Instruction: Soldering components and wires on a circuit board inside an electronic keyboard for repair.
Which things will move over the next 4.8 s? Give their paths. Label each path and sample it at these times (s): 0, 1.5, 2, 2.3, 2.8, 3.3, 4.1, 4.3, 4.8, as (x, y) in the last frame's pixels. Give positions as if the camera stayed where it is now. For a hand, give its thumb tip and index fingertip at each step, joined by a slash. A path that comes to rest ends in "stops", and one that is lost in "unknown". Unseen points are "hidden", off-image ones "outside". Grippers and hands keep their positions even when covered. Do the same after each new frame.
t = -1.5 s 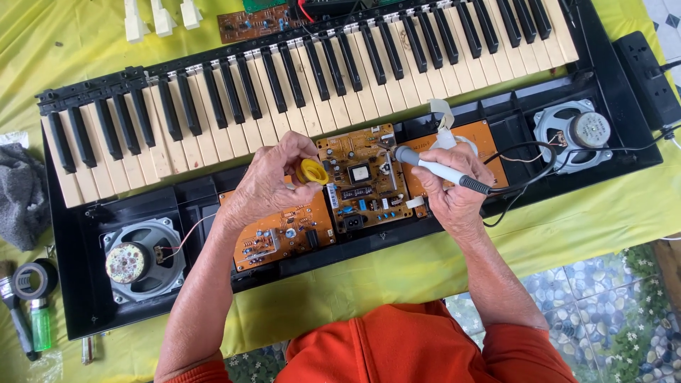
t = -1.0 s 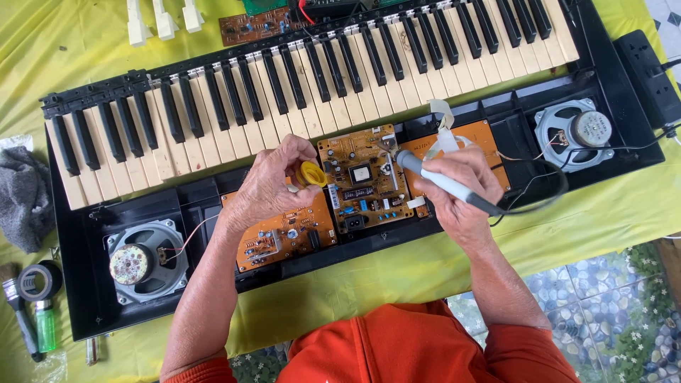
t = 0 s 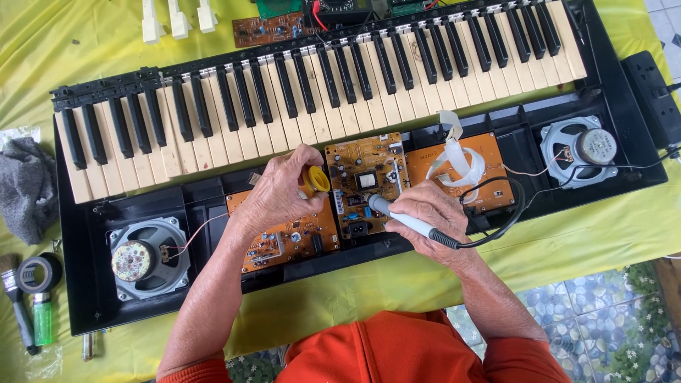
left hand: (320, 198)/(318, 164) (319, 198)/(318, 166) (319, 196)/(318, 165) (321, 194)/(320, 164) (321, 196)/(319, 165) (316, 194)/(315, 161) (318, 184)/(313, 156) (321, 185)/(315, 158) (324, 192)/(320, 163)

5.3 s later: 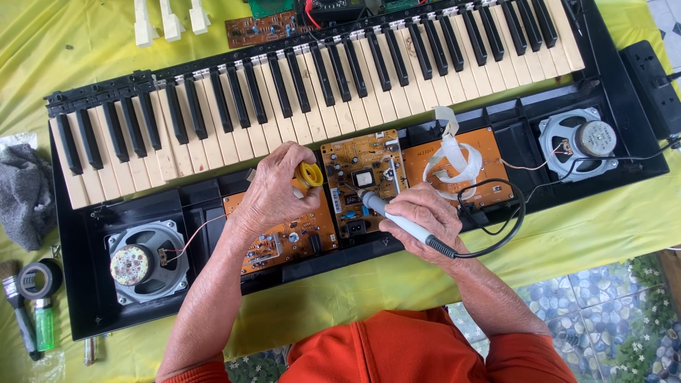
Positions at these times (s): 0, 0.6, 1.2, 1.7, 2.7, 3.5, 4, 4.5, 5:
white and grey soldering iron: (400, 219) (399, 219) (398, 219) (419, 208) (406, 213) (401, 208) (399, 204) (402, 203) (397, 201)
right hand: (383, 217)/(386, 207) (380, 219)/(383, 207) (382, 221)/(385, 209) (399, 209)/(406, 196) (385, 214)/(390, 201) (385, 206)/(387, 192) (383, 202)/(386, 190) (388, 200)/(390, 190) (386, 197)/(386, 185)

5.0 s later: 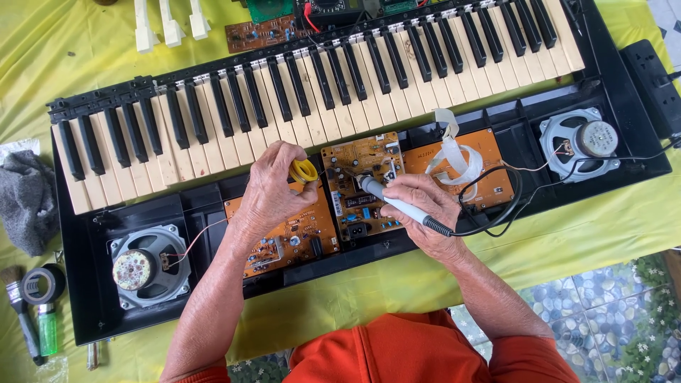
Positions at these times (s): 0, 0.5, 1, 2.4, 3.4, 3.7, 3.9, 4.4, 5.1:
white and grey soldering iron: (397, 203) (395, 192) (393, 167) (395, 184) (386, 188) (389, 186) (390, 186) (392, 187) (410, 190)
left hand: (308, 184)/(303, 158) (308, 183)/(303, 158) (308, 183)/(302, 155) (304, 178)/(293, 149) stops
right hand: (385, 200)/(386, 188) (380, 191)/(380, 177) (378, 168)/(385, 161) (369, 185)/(371, 167) (369, 185)/(364, 170) (370, 183)/(367, 169) (369, 184)/(368, 170) (370, 185)/(370, 169) (381, 187)/(387, 176)

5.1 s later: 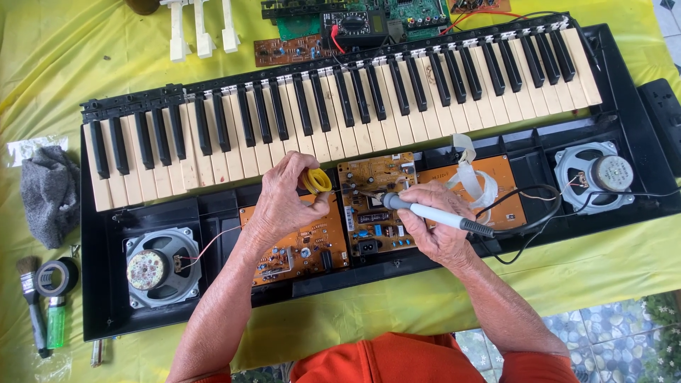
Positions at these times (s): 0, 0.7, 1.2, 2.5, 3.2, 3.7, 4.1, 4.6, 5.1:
left hand: (322, 194)/(316, 168) (324, 195)/(318, 169) (325, 196)/(317, 172) (324, 201)/(314, 178) stops

